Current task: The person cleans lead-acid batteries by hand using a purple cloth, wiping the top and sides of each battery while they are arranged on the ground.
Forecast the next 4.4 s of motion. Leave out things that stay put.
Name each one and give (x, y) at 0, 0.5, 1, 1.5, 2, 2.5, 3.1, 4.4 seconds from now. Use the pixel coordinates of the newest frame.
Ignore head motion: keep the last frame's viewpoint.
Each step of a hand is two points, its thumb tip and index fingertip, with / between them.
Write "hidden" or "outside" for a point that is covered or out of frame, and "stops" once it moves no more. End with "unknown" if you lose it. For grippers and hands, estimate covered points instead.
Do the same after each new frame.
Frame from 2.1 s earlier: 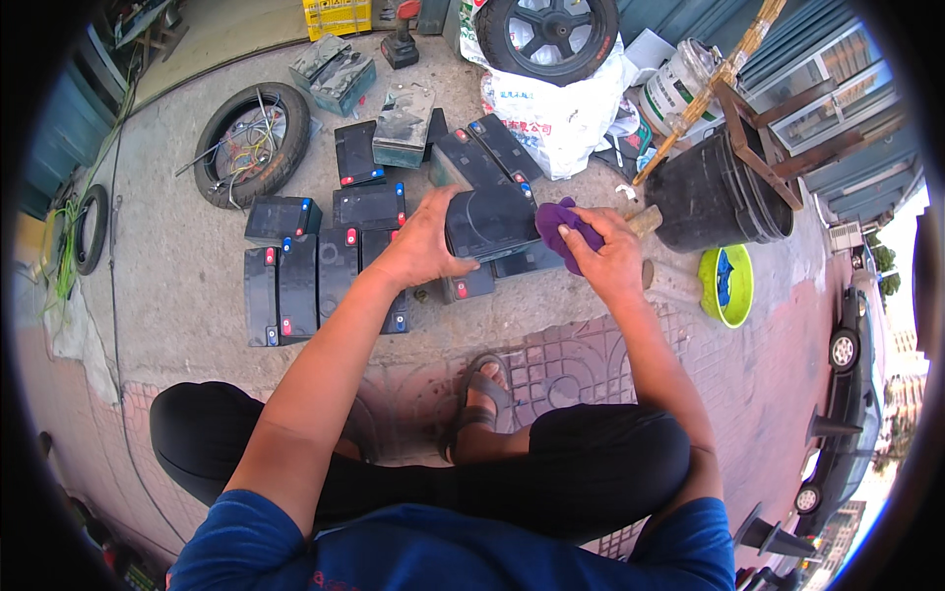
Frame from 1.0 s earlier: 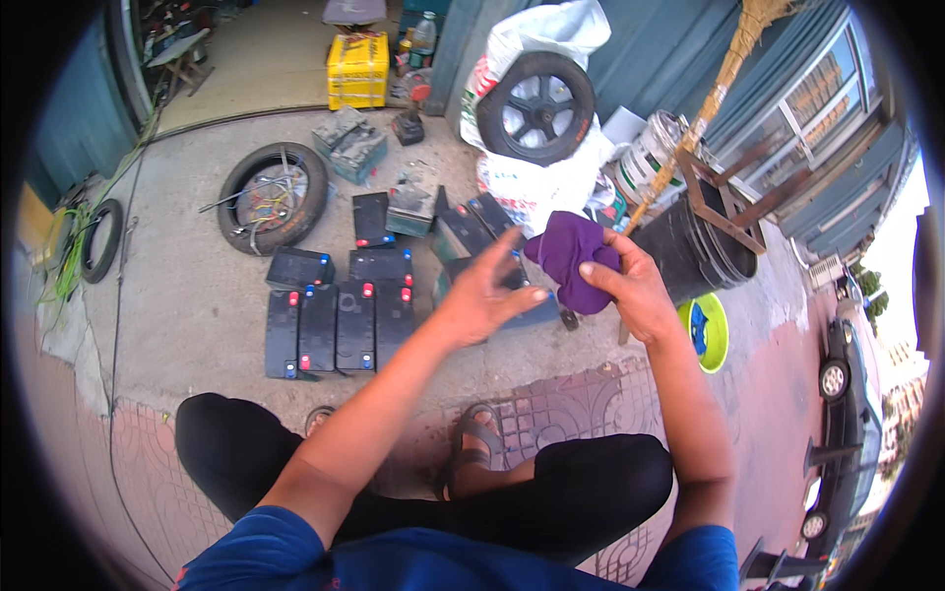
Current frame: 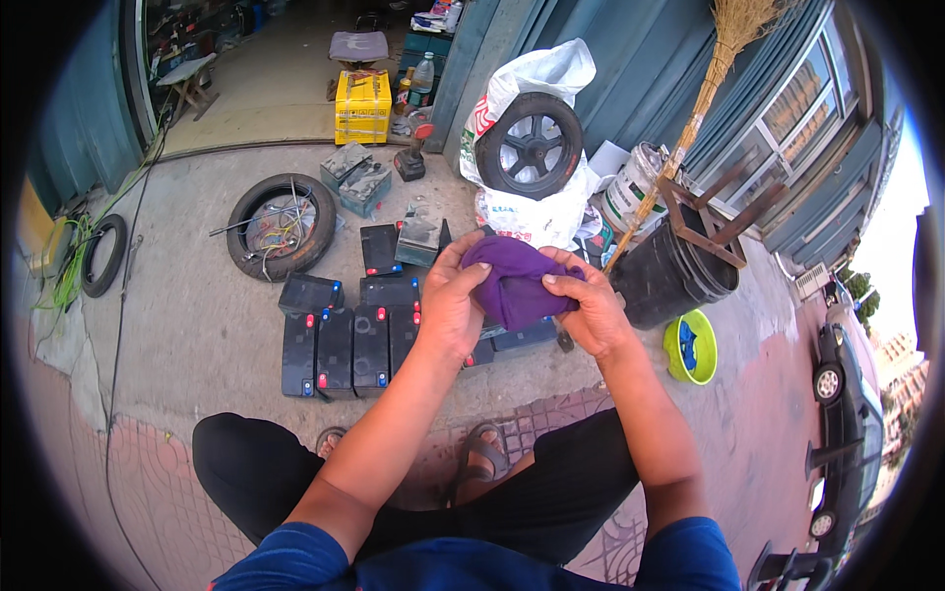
purple cloth: (517, 281) (545, 312) (619, 248) (544, 254) (528, 244) (530, 194) (623, 320) (625, 342)
dusty teal and black battery: (421, 236) (421, 236) (421, 236) (422, 239) (423, 233) (458, 159) (562, 284) (573, 377)
left hand: (488, 266)/(482, 233) (510, 300)/(532, 265) (389, 237)/(399, 268) (385, 251)/(423, 255) (394, 242)/(417, 240) (419, 181)/(450, 171) (503, 300)/(552, 281) (532, 384)/(561, 371)
right hand: (551, 270)/(539, 251) (541, 293)/(520, 283) (642, 233)/(618, 221) (562, 234)/(547, 234) (537, 229)/(531, 229) (535, 194)/(543, 182) (615, 323)/(623, 302) (613, 365)/(630, 344)

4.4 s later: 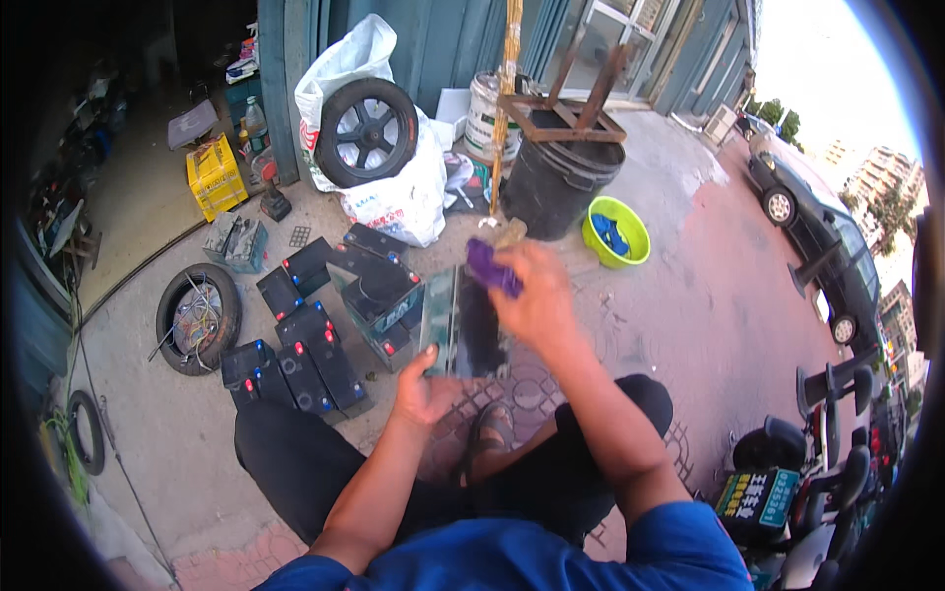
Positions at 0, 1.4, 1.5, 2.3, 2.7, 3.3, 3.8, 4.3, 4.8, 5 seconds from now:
purple cloth: (492, 267) (521, 301) (524, 280) (575, 276) (541, 337) (545, 360) (507, 363) (460, 389) (486, 366) (459, 379)
dusty teal and black battery: (461, 322) (476, 327) (481, 325) (480, 344) (472, 392) (504, 367) (494, 367) (492, 371) (475, 388) (494, 372)
left hand: (430, 346)/(460, 321) (422, 341)/(469, 327) (423, 342)/(471, 327) (437, 350)/(476, 346) (452, 385)/(470, 391) (503, 372)/(488, 366) (475, 370)/(446, 363) (471, 420)/(450, 384) (466, 426)/(437, 387) (466, 424)/(437, 389)
right hand: (493, 293)/(495, 267) (519, 311)/(530, 291) (520, 291)/(531, 275) (573, 265)/(573, 269) (543, 323)/(534, 326) (558, 357)/(547, 355) (500, 377)/(512, 360) (474, 408)/(469, 388) (491, 385)/(488, 366) (475, 390)/(468, 373)

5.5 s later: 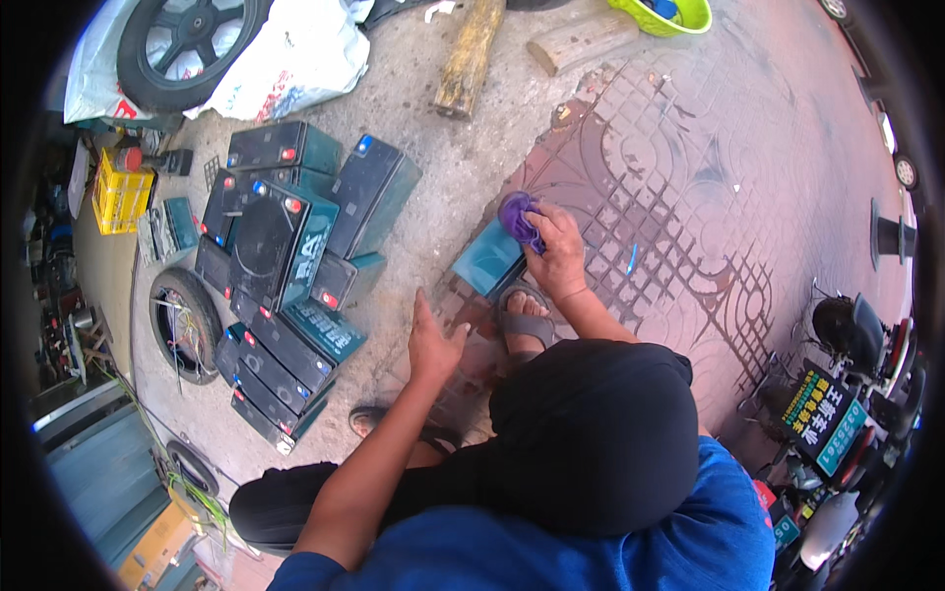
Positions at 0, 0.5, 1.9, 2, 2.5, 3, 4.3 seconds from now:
purple cloth: (521, 219) (596, 188) (464, 260) (495, 240) (494, 257) (495, 254) (519, 208)
dusty teal and black battery: (490, 259) (503, 246) (461, 299) (466, 290) (473, 287) (469, 294) (503, 242)
left hand: (467, 326)/(420, 289) (512, 289)/(460, 232) (486, 323)/(429, 281) (486, 324)/(421, 280) (493, 310)/(439, 258) (466, 283)/(440, 266) (523, 272)/(483, 212)
right hand: (524, 253)/(515, 231) (594, 192)/(596, 191) (482, 269)/(478, 250) (489, 252)/(490, 243) (495, 256)/(487, 252) (495, 253)/(487, 249) (515, 228)/(520, 206)

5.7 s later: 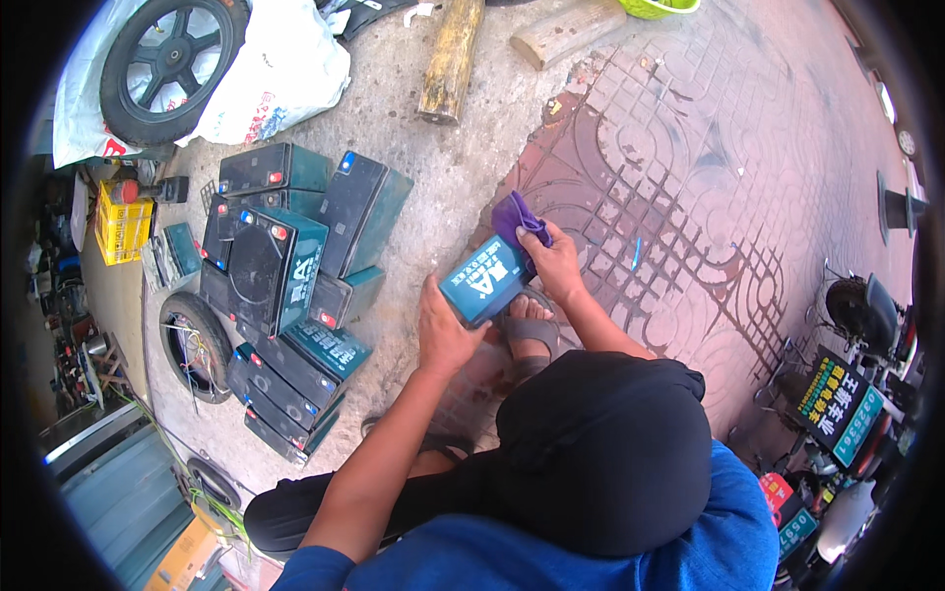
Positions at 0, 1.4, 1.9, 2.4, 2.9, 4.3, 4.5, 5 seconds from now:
purple cloth: (517, 222) (479, 236) (451, 239) (495, 188) (594, 243) (571, 270) stops
dusty teal and black battery: (486, 279) (480, 273) (471, 268) (486, 249) (473, 239) (442, 93) stops
left hand: (486, 323)/(428, 272) (506, 286)/(464, 247) (508, 284)/(460, 241) (504, 285)/(445, 244) (493, 275)/(436, 240) (458, 310)/(436, 289) (447, 323)/(426, 302) (394, 402)/(365, 359)
right hand: (519, 234)/(519, 224) (498, 252)/(493, 226) (475, 247)/(464, 224) (509, 205)/(507, 186) (542, 271)/(571, 209) (478, 144)/(507, 89) (551, 239)/(578, 191) (505, 220)/(510, 156)

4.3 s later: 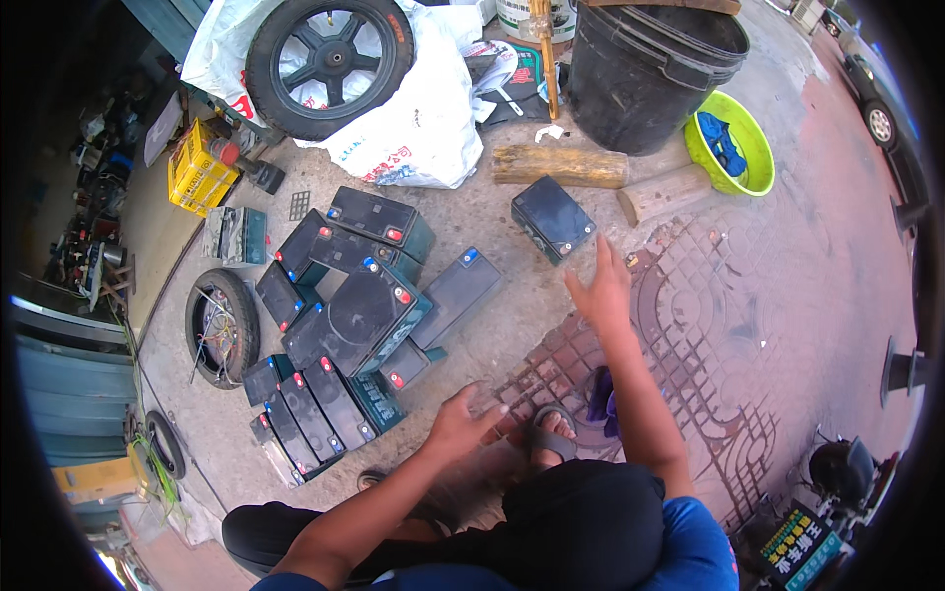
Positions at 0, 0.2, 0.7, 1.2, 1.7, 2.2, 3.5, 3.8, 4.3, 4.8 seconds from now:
purple cloth: (602, 402) (602, 402) (602, 402) (614, 392) (214, 510) (179, 452) (219, 558) (247, 534) (220, 545) (221, 501)
left hand: (504, 410)/(487, 385) (492, 418)/(475, 394) (435, 469)/(418, 425) (391, 470)/(374, 423) (329, 498)/(325, 372) (154, 363)/(183, 326) (264, 492)/(259, 376) (215, 440)/(239, 402) (175, 453)/(175, 414) (172, 402)/(173, 371)
right hand: (567, 277)/(605, 239) (594, 373)/(629, 339) (571, 349)/(593, 299) (630, 380)/(638, 373) (371, 354)/(345, 327) (302, 270)/(287, 264) (266, 454)/(200, 383) (317, 374)/(263, 293) (272, 451)/(252, 398) (276, 380)/(283, 348)

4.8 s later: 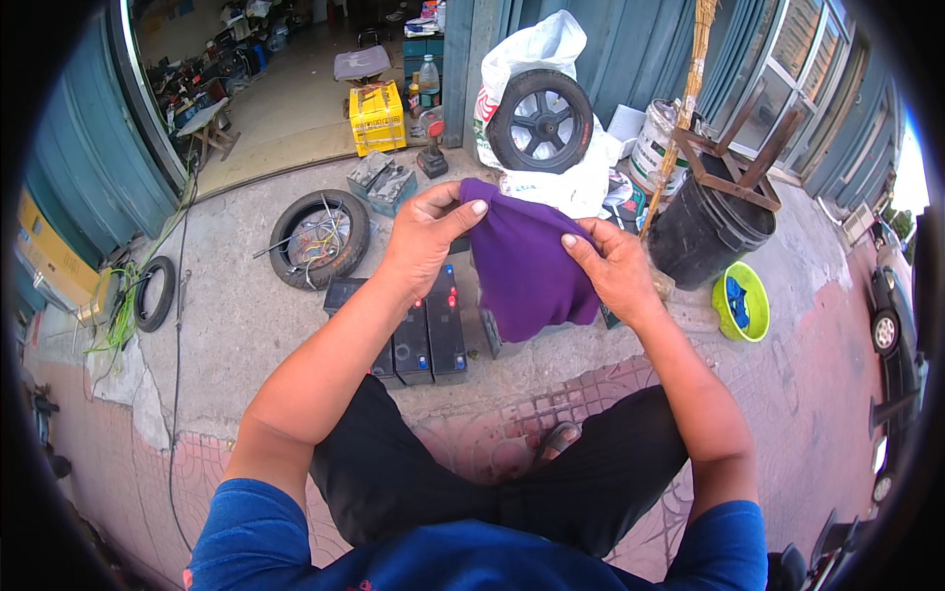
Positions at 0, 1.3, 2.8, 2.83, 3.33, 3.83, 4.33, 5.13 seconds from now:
purple cloth: (529, 263) (535, 316) (493, 258) (493, 257) (503, 257) (518, 266) (511, 260) (509, 260)
left hand: (484, 208)/(489, 197) (540, 305)/(538, 274) (469, 236)/(482, 209) (468, 233)/(480, 206) (449, 220)/(459, 217) (380, 239)/(381, 246) (368, 236)/(370, 243) (363, 236)/(364, 240)
right hand: (564, 243)/(560, 237) (564, 257)/(558, 222) (473, 282)/(489, 197) (475, 278)/(490, 195) (509, 254)/(504, 221) (525, 239)/(512, 225) stops

